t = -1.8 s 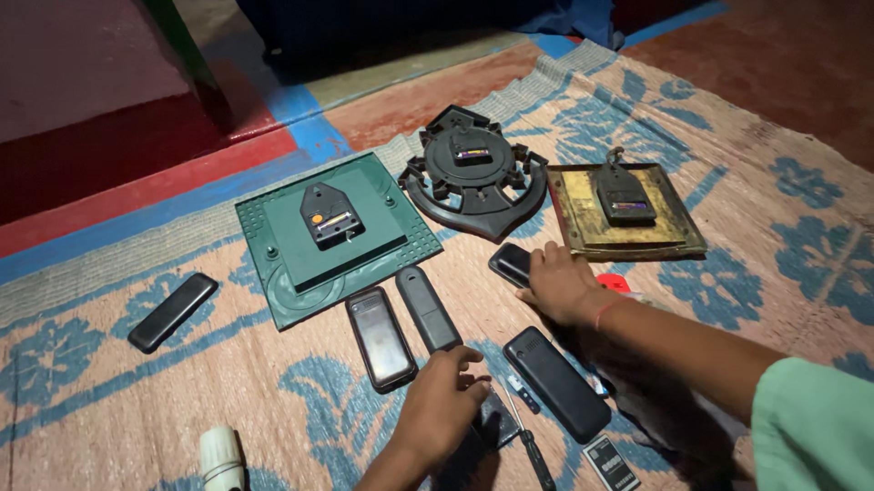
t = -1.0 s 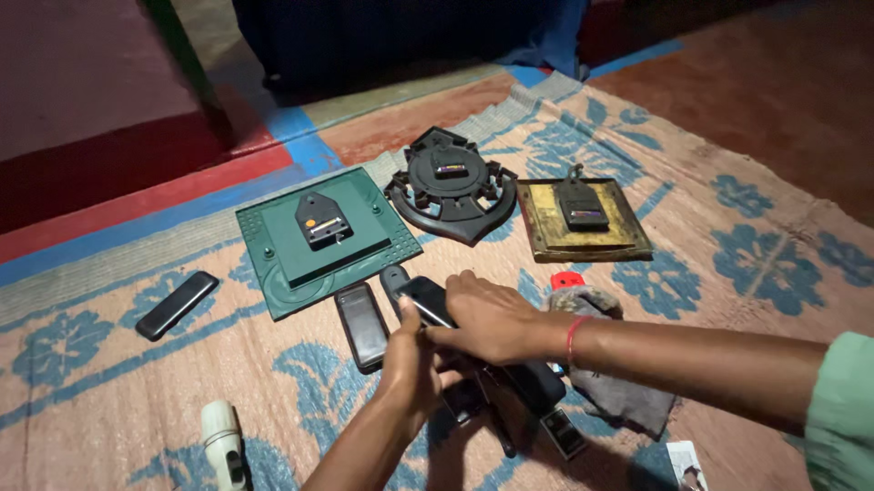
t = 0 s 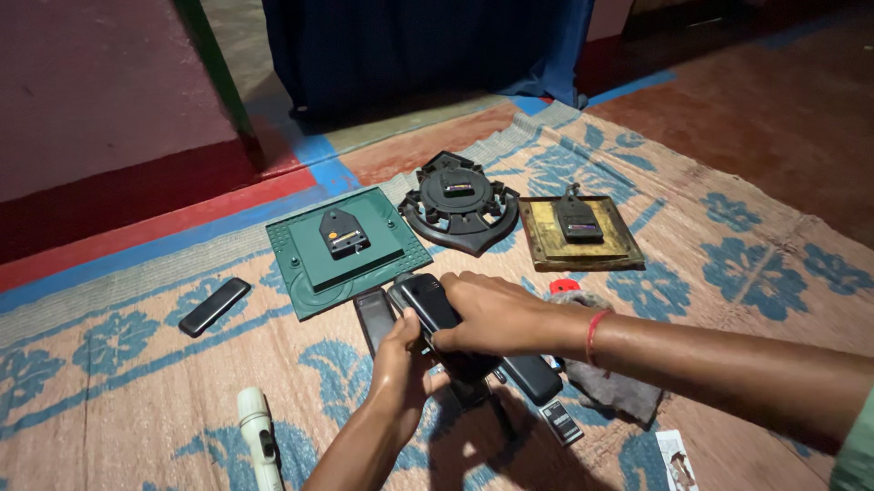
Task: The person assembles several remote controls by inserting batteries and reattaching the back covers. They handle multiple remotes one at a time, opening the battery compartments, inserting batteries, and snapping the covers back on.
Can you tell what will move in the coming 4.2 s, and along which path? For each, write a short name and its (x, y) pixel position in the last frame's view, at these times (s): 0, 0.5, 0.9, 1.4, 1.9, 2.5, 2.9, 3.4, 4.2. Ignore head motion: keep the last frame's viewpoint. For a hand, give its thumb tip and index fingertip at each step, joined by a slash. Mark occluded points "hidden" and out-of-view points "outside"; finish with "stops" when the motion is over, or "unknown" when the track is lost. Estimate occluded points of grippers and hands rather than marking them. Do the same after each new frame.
black keypad phone body: (437, 325) (442, 333) (464, 358) (470, 380) (460, 384) (445, 339) (439, 299) (467, 317) (421, 333)
black phone back cover: (441, 321) (446, 331) (468, 356) (475, 376) (466, 381) (451, 335) (477, 317) (541, 309) (457, 303)
grey cloth pouch: (608, 374) (608, 374) (618, 368) (623, 383) (677, 360) (644, 337) stops
black phone battery with printed label: hidden hidden hidden hidden hidden hidden hidden (477, 332) (426, 347)
left hand: (410, 312)/(440, 310) (419, 305)/(435, 315) (460, 330)/(463, 346) (463, 351)/(468, 358) (442, 346)/(460, 367) (404, 313)/(440, 319) (436, 294)/(454, 294) (439, 291)/(470, 291) (383, 294)/(435, 299)
right hand: (438, 345)/(461, 307) (422, 314)/(439, 288) (559, 337)/(537, 314) (589, 374)/(585, 364) (625, 310)/(624, 303) (495, 305)/(499, 271) (458, 334)/(481, 274) (509, 289)/(515, 298) (429, 324)/(443, 291)

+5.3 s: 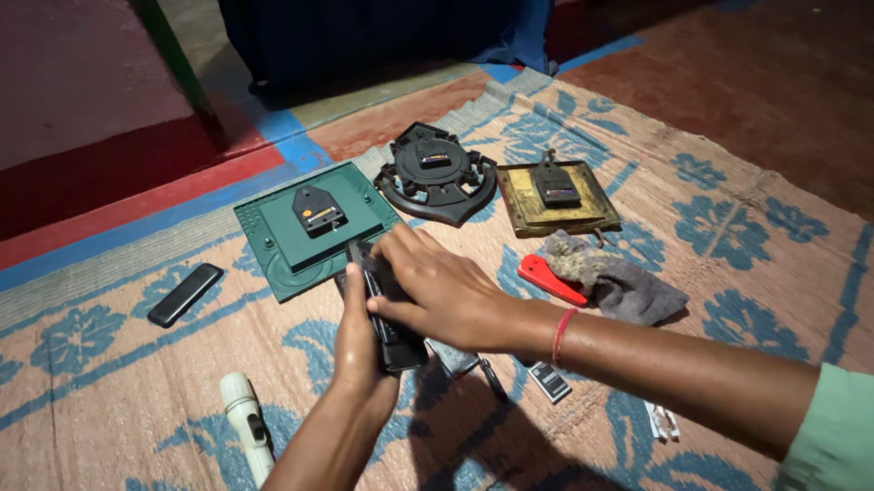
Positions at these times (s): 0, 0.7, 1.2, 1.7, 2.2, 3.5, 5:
black keypad phone body: (385, 311) (369, 302) (399, 358) (404, 366) (406, 368) (403, 385) (394, 375)
black phone back cover: (396, 284) (470, 348) (503, 415) (484, 412) stops
black phone battery with printed label: (385, 325) (369, 316) (405, 369) (412, 380) hidden (407, 386) (395, 383)
left hand: (350, 271)/(395, 270) (333, 259)/(380, 270) (369, 321)/(406, 332) (381, 332)/(405, 329) (398, 337)/(406, 322) (380, 348)/(409, 350) (356, 349)/(397, 351)
right hand: (368, 309)/(382, 258) (392, 322)/(377, 290) (457, 409)/(467, 365) (402, 352)/(418, 365) (405, 380)/(428, 372) (398, 414)/(400, 378) (415, 362)/(407, 345)

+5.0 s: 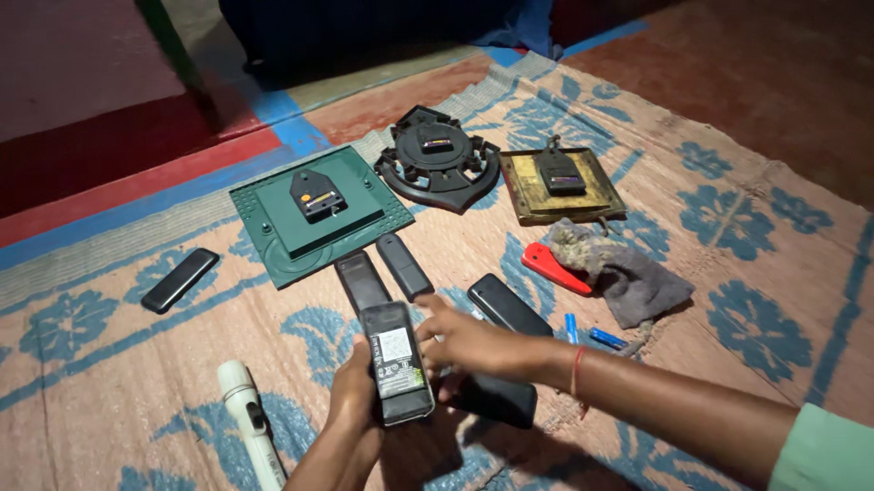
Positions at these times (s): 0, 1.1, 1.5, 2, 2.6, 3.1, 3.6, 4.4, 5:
black keypad phone body: (396, 363) (463, 346) (466, 362) (462, 361) (453, 304) (458, 300) (447, 338) (422, 322) (392, 347)
black phone battery with printed label: (397, 371) (459, 356) (451, 355) (430, 342) (404, 326) (390, 328) (402, 364) (410, 416) (410, 416)
left hand: (357, 337)/(399, 339) (453, 341)/(469, 368) (465, 341)/(468, 383) (451, 341)/(458, 381) (390, 310)/(418, 329) (391, 308)/(424, 309) (406, 351)/(416, 358) (425, 325)/(430, 330) (391, 346)/(401, 337)
right hand: (418, 350)/(409, 333) (442, 262)/(435, 310) (416, 278)/(448, 330) (421, 268)/(447, 320) (449, 212)/(413, 275) (456, 210)/(415, 267) (421, 260)/(409, 306) (431, 251)/(415, 279) (473, 352)/(432, 326)

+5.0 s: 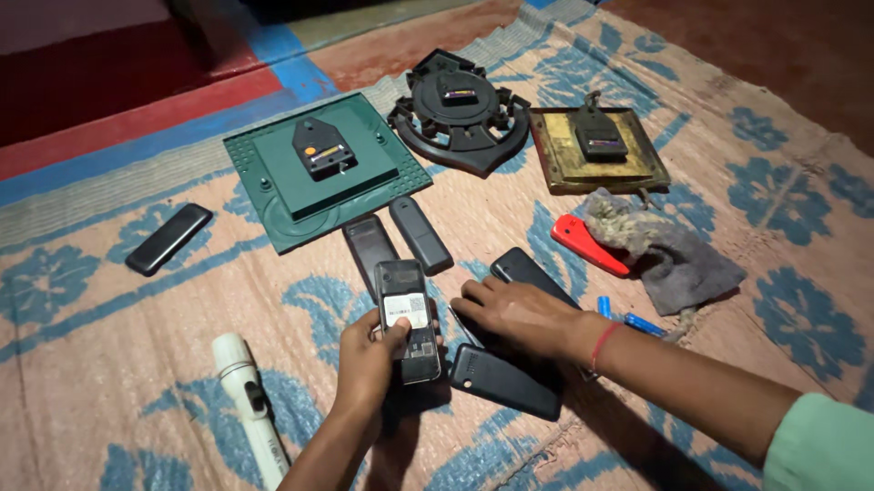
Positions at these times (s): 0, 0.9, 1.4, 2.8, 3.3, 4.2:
black keypad phone body: (408, 322) (423, 317) (417, 314) (418, 320) stops
worn silver-black phone battery: (478, 325) (438, 322) (424, 321) (422, 322) (436, 330) (431, 323)
left hand: (408, 321)/(419, 311) (392, 313)/(419, 304) (386, 306)/(422, 299) (381, 310)/(423, 302) (393, 323)/(431, 316) (386, 315)/(421, 308)
right hand: (496, 330)/(453, 300) (453, 364)/(435, 283) (440, 363)/(430, 271) (437, 369)/(425, 274) (454, 376)/(460, 337) (450, 366)/(437, 286)

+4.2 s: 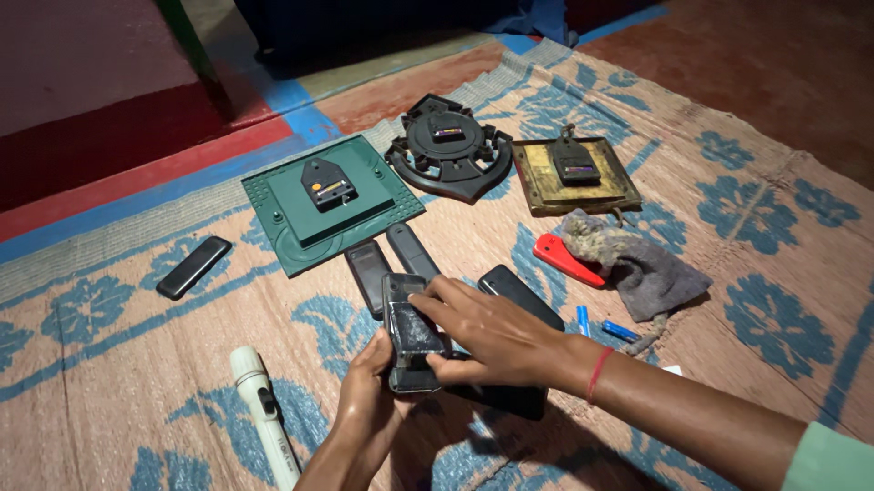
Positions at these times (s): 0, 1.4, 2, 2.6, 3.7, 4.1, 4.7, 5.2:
black keypad phone body: (411, 333) (417, 319) (416, 315) (418, 311) (426, 339) (421, 335) (418, 309) (417, 311)
worn silver-black phone battery: (417, 329) (432, 308) (418, 314) (419, 310) (435, 355) (432, 352) (421, 314) (418, 317)
left hand: (379, 325)/(411, 319) (392, 318)/(415, 293) (389, 317)/(410, 290) (394, 314)/(416, 291) (420, 327)/(407, 305) (412, 322)/(395, 299) (416, 322)/(410, 312) (410, 323)/(408, 318)
right hand: (434, 366)/(421, 296) (440, 300)/(437, 274) (428, 312)/(423, 274) (428, 312)/(423, 267) (430, 327)/(432, 311) (428, 317)/(435, 306) (420, 308)/(420, 306) (417, 304)/(426, 309)

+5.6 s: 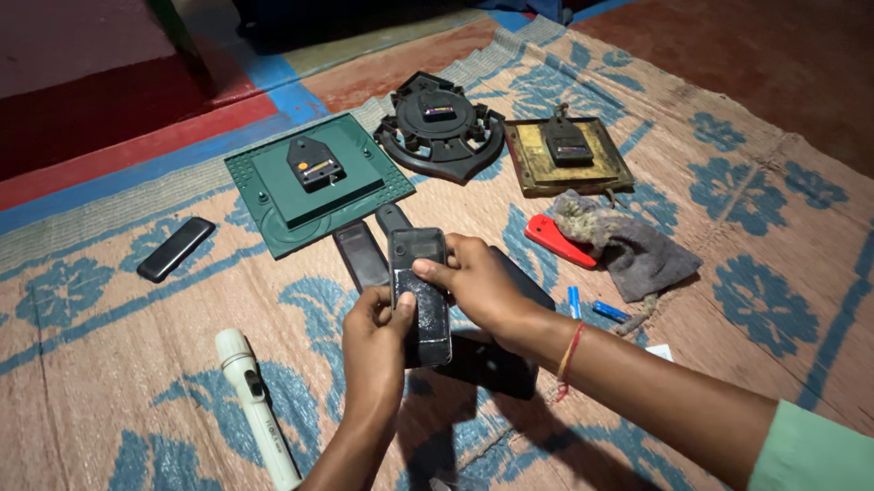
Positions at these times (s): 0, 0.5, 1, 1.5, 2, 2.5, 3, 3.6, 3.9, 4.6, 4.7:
black keypad phone body: (421, 297) (392, 288) (383, 291) (377, 302) (387, 304) (394, 305) (403, 304) (405, 305) (406, 315) (427, 332) (431, 332)
black phone back cover: (488, 367) (488, 367) (488, 367) (470, 357) (474, 351) (455, 301) (407, 295) (406, 298) (405, 311) (427, 335) (430, 335)
worn silver-black phone battery: (423, 307) (393, 290) (384, 292) (383, 304) (393, 304) (401, 307) hidden hidden hidden hidden hidden
left hand: (410, 291)/(416, 297) (399, 290)/(386, 293) (388, 292)/(379, 296) (377, 299)/(377, 288) (366, 302)/(377, 278) (377, 312)/(378, 285) (376, 305)/(398, 287) (383, 290)/(412, 295) (398, 299)/(412, 305) (415, 305)/(435, 307) (417, 310)/(430, 305)
right hand: (414, 267)/(416, 265) (407, 282)/(411, 300) (405, 291)/(421, 311) (480, 378)/(468, 332) (490, 375)/(482, 335) (430, 275)/(431, 272) (393, 311)/(421, 248) (393, 308)/(417, 265) (400, 322)/(419, 284) (416, 262)/(413, 281) (420, 274)/(415, 274)

